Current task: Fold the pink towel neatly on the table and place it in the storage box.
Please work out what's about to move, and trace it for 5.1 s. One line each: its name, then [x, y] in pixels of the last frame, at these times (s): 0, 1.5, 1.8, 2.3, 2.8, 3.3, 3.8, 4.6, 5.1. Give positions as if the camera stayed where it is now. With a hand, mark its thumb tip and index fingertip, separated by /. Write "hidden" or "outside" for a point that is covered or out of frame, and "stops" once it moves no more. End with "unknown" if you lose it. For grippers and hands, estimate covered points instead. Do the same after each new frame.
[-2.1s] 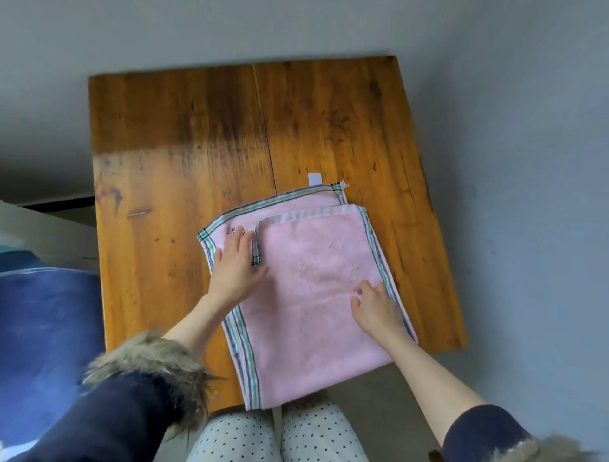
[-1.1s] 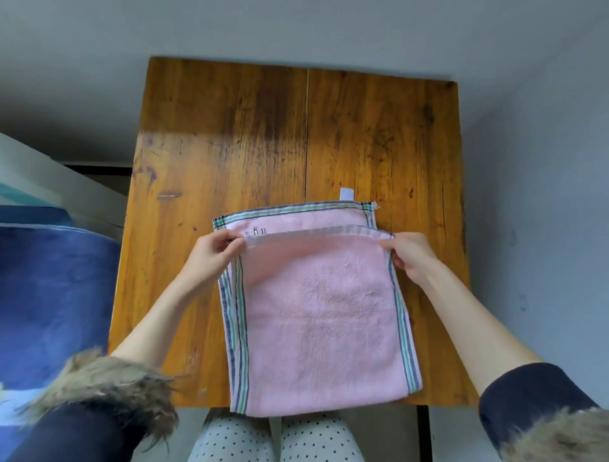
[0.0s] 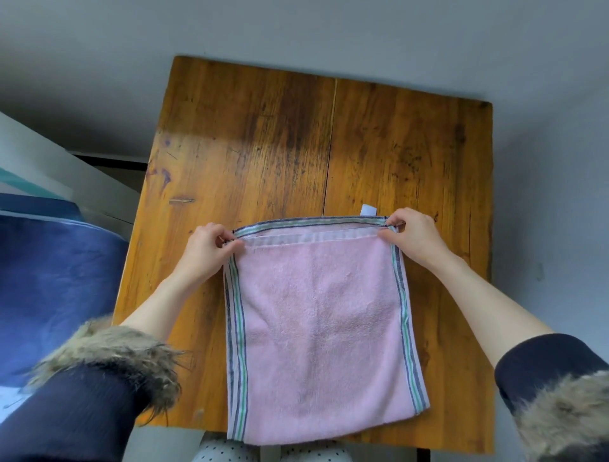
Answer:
pink towel with striped edges: [322, 329] [207, 171] [243, 108] [298, 84] [254, 117] [314, 94] [335, 27] [295, 341] [302, 308]

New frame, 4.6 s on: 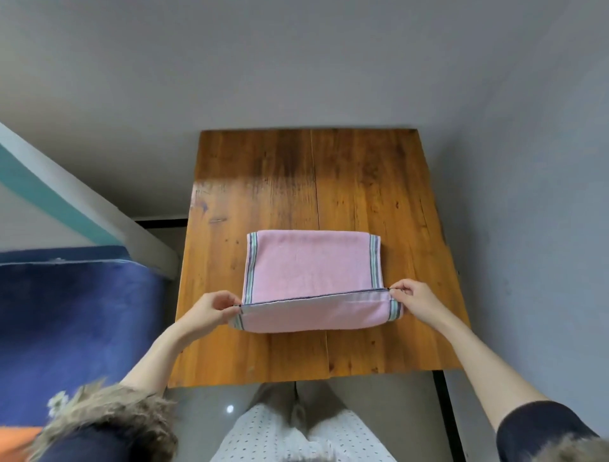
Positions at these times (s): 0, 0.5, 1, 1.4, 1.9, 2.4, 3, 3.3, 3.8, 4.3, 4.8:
pink towel with striped edges: [315, 282] [316, 265] [315, 263] [314, 264] [315, 265] [316, 266] [318, 264] [317, 263] [328, 259] [351, 260] [358, 262]
left hand: [240, 308]/[242, 311] [249, 238]/[251, 237] [255, 223]/[257, 225] [253, 227]/[254, 227] [305, 265]/[305, 243] [282, 255]/[281, 238] [252, 259]/[247, 260] [253, 253]/[252, 256] [288, 237]/[289, 239] [369, 250]/[367, 247] [378, 254]/[380, 251]
right hand: [389, 290]/[386, 291] [389, 237]/[387, 237] [380, 230]/[379, 231] [375, 230]/[374, 230] [326, 255]/[334, 235] [348, 251]/[357, 233] [296, 268]/[305, 247] [297, 267]/[306, 246] [340, 263]/[335, 252] [384, 275]/[375, 273] [390, 266]/[380, 267]

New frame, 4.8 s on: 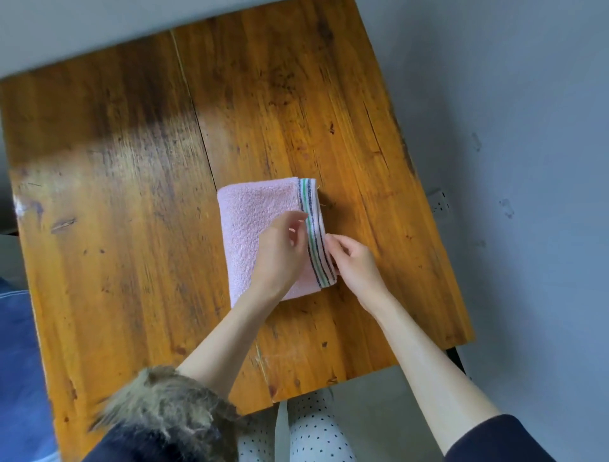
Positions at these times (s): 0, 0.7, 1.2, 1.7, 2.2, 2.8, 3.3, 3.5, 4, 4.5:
pink towel with striped edges: [277, 240] [277, 240] [278, 242] [276, 242] [278, 243] [269, 259] [21, 364] outside outside outside
left hand: [302, 222]/[307, 214] [294, 251]/[282, 214] [282, 242]/[282, 212] [263, 239]/[262, 209] [242, 241]/[220, 221] [231, 262]/[218, 237] outside outside outside outside
right hand: [328, 235]/[317, 237] [314, 195]/[318, 161] [300, 228]/[305, 197] [297, 229]/[304, 199] [307, 223]/[315, 227] [292, 237]/[294, 230] [40, 320]/[48, 298] outside outside outside

